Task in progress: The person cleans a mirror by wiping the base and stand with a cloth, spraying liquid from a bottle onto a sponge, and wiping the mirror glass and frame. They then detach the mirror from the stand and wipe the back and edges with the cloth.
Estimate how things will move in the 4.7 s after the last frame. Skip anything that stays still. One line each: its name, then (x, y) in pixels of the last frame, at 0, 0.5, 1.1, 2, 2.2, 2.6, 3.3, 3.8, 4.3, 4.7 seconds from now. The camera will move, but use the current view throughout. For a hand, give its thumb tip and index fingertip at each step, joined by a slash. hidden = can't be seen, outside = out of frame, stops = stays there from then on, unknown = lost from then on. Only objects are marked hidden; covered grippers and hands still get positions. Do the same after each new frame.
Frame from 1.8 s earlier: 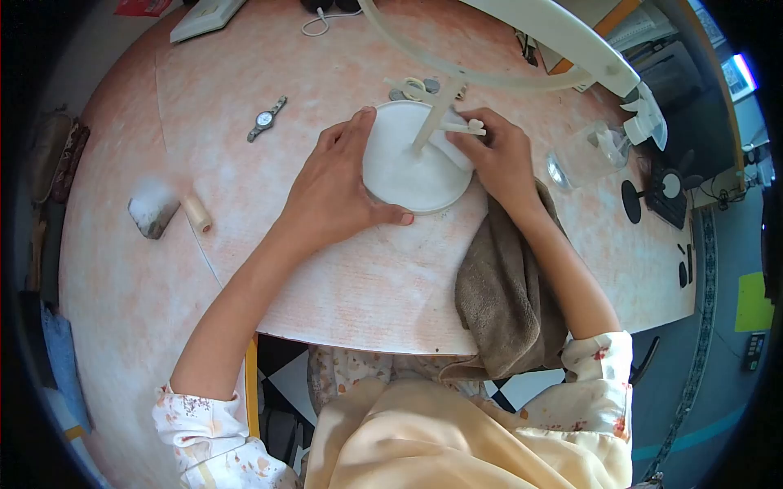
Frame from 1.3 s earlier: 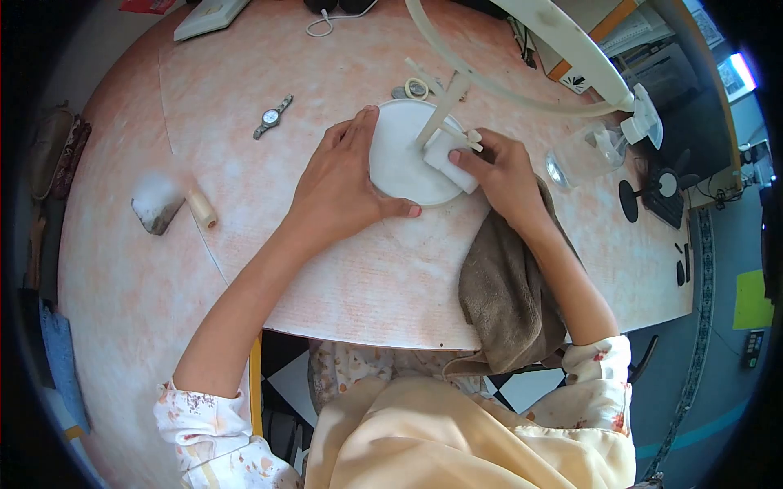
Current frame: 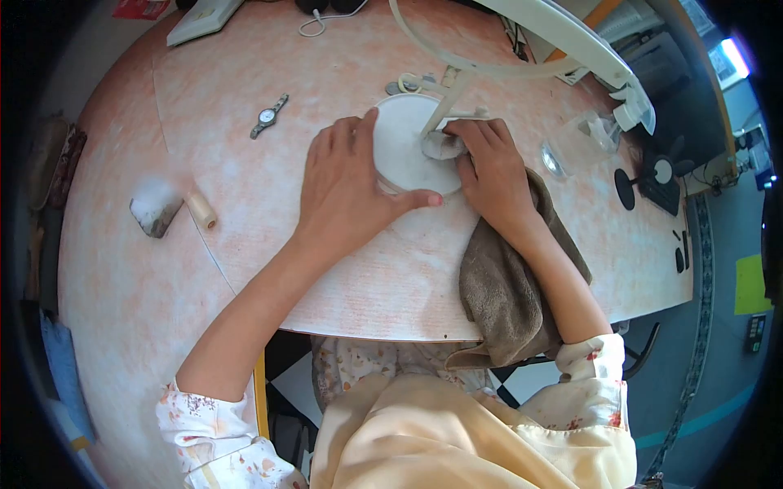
white vanity mirror on stand: (464, 78) (453, 71) (466, 71) (465, 69) (465, 68) (470, 73) (459, 69) (448, 69) (458, 69) (458, 68)
white cleaning sponge: (444, 144) (464, 136) (460, 124) (426, 142) (451, 106) (453, 136) (591, 214) (586, 219) stops
clear spray bottle: (585, 142) (585, 142) (585, 142) (585, 142) (585, 142) (585, 142) (585, 142) (589, 136) (609, 257) (573, 257)
left hand: (423, 209)/(371, 115) (420, 201)/(386, 101) (432, 194)/(389, 101) (433, 193)/(384, 101) (434, 193)/(384, 101) (434, 192)/(382, 100) (432, 192)/(386, 96) (431, 198)/(389, 97) (431, 198)/(384, 101) unknown
right hand: (467, 157)/(453, 130) (472, 124)/(464, 120) (480, 146)/(478, 113) (444, 155)/(435, 133) (466, 129)/(460, 106) (467, 153)/(455, 135) (594, 215)/(598, 202) (614, 110)/(611, 86) (608, 155)/(583, 187) (571, 145)/(549, 183)

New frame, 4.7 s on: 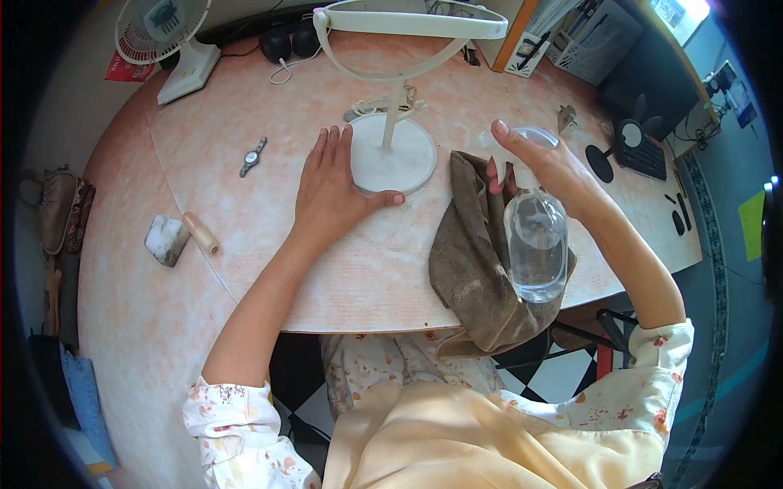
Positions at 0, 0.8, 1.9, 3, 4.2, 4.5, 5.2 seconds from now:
clear spray bottle: (536, 230) (547, 205) (535, 114) stops
brown cloth: (486, 259) (486, 259) (497, 246) (466, 231) (456, 243) (453, 241) (456, 255)
right hand: (491, 124)/(495, 167) (525, 88)/(518, 132) (572, 254)/(582, 250) (394, 130)/(375, 121) (416, 152)/(406, 147) (423, 135)/(412, 127) (435, 188)/(423, 172)

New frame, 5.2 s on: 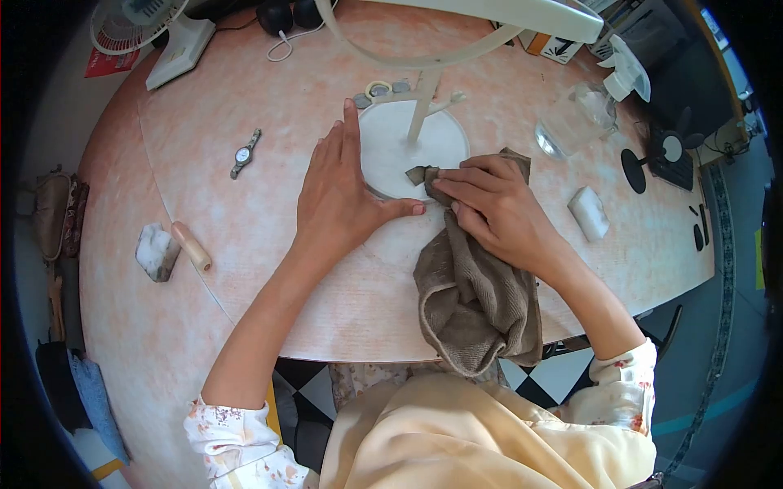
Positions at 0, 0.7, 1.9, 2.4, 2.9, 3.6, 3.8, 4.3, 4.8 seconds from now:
white vanity mirror on stand: (431, 76) (435, 79) (430, 72) (428, 75) (428, 68) (427, 72) (422, 62) (425, 65) (428, 75)
brown cloth: (476, 279) (477, 277) (480, 277) (474, 267) (479, 266) (490, 266) (484, 262) (476, 257) (482, 263)
left hand: (400, 203)/(345, 101) (402, 203)/(353, 103) (418, 207)/(352, 112) (418, 207)/(403, 140) (409, 205)/(405, 142) (417, 203)/(399, 145) (413, 203)/(400, 146) stops
right hand: (460, 206)/(447, 183) (396, 202)/(385, 179) (460, 169)/(435, 147) (445, 147)/(435, 127) (426, 148)/(408, 123) (465, 122)/(458, 89) (438, 107)/(429, 74) (420, 105)/(423, 82) (460, 128)/(457, 107)

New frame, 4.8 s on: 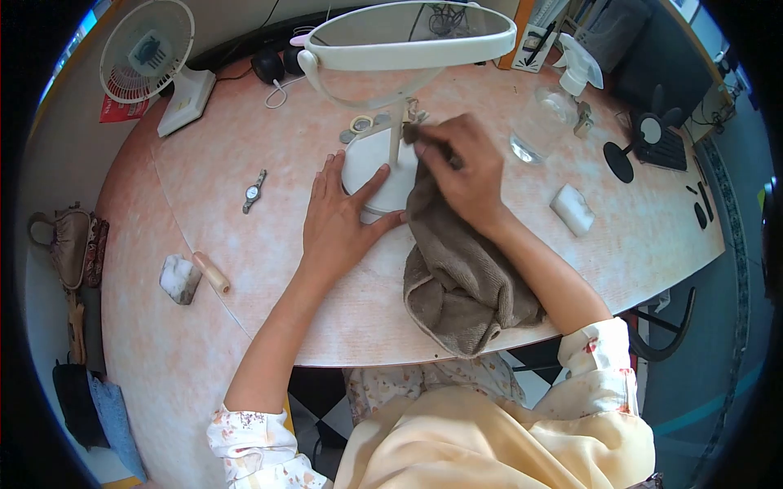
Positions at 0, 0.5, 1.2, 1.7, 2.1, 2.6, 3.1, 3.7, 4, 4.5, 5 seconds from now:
brown cloth: (462, 264) (457, 257) (463, 253) (466, 250) (465, 251) (463, 250) (464, 243) (461, 247) (461, 248) (460, 252) (461, 255)
right hand: (428, 149)/(421, 131) (412, 145)/(405, 129) (420, 128)/(417, 117) (427, 135)/(419, 118) (435, 125)/(430, 105) (427, 129)/(425, 112) (450, 111)/(449, 111) (440, 121)/(434, 102) (440, 127)/(436, 109) (439, 129)/(435, 113) (439, 141)/(434, 120)

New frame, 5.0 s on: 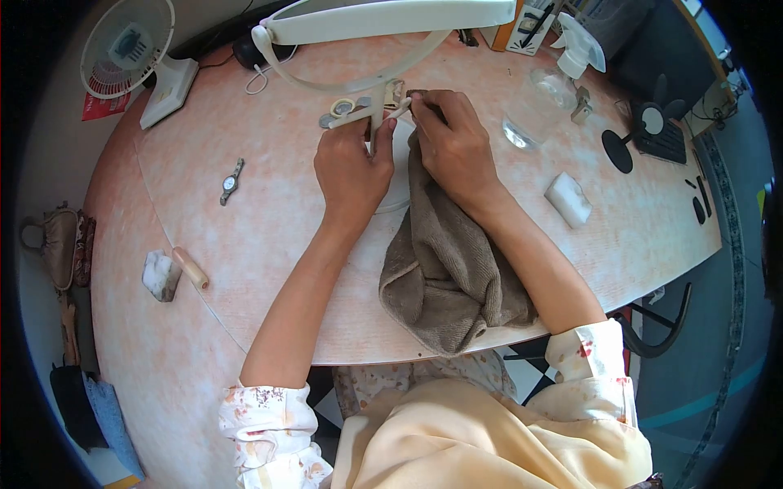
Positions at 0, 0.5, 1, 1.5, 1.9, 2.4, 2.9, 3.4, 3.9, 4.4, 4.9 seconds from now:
right hand: (424, 125)/(418, 101) (423, 115)/(423, 105) (425, 111)/(416, 100) (432, 114)/(425, 96) (430, 117)/(440, 98) (436, 123)/(432, 112) (419, 117)/(409, 97) (393, 107)/(388, 94) (394, 113)/(390, 92) (394, 110)/(387, 87) (429, 95)/(426, 86)

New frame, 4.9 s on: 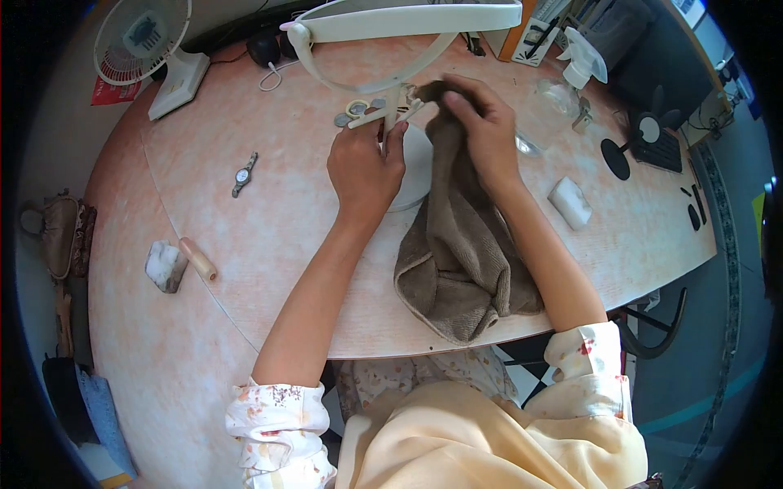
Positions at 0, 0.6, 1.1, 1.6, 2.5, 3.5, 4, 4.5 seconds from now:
white vanity mirror on stand: (394, 90) (392, 87) (387, 88) (389, 90) (389, 85) (393, 88) (373, 81) (370, 72)
brown cloth: (461, 232) (462, 232) (461, 238) (454, 254) (456, 252) (464, 230) (455, 240) (459, 246)
left hand: (399, 124)/(387, 119) (401, 124)/(390, 120) (402, 122)/(389, 119) (386, 133)/(380, 128) (391, 128)/(385, 126) (398, 127)/(390, 122) stops
right hand: (446, 98)/(442, 90) (454, 87)/(428, 95) (415, 105)/(411, 100) (396, 134)/(385, 107) (422, 135)/(405, 113) (443, 75)/(435, 49) (403, 100)/(392, 74) (385, 120)/(373, 86)

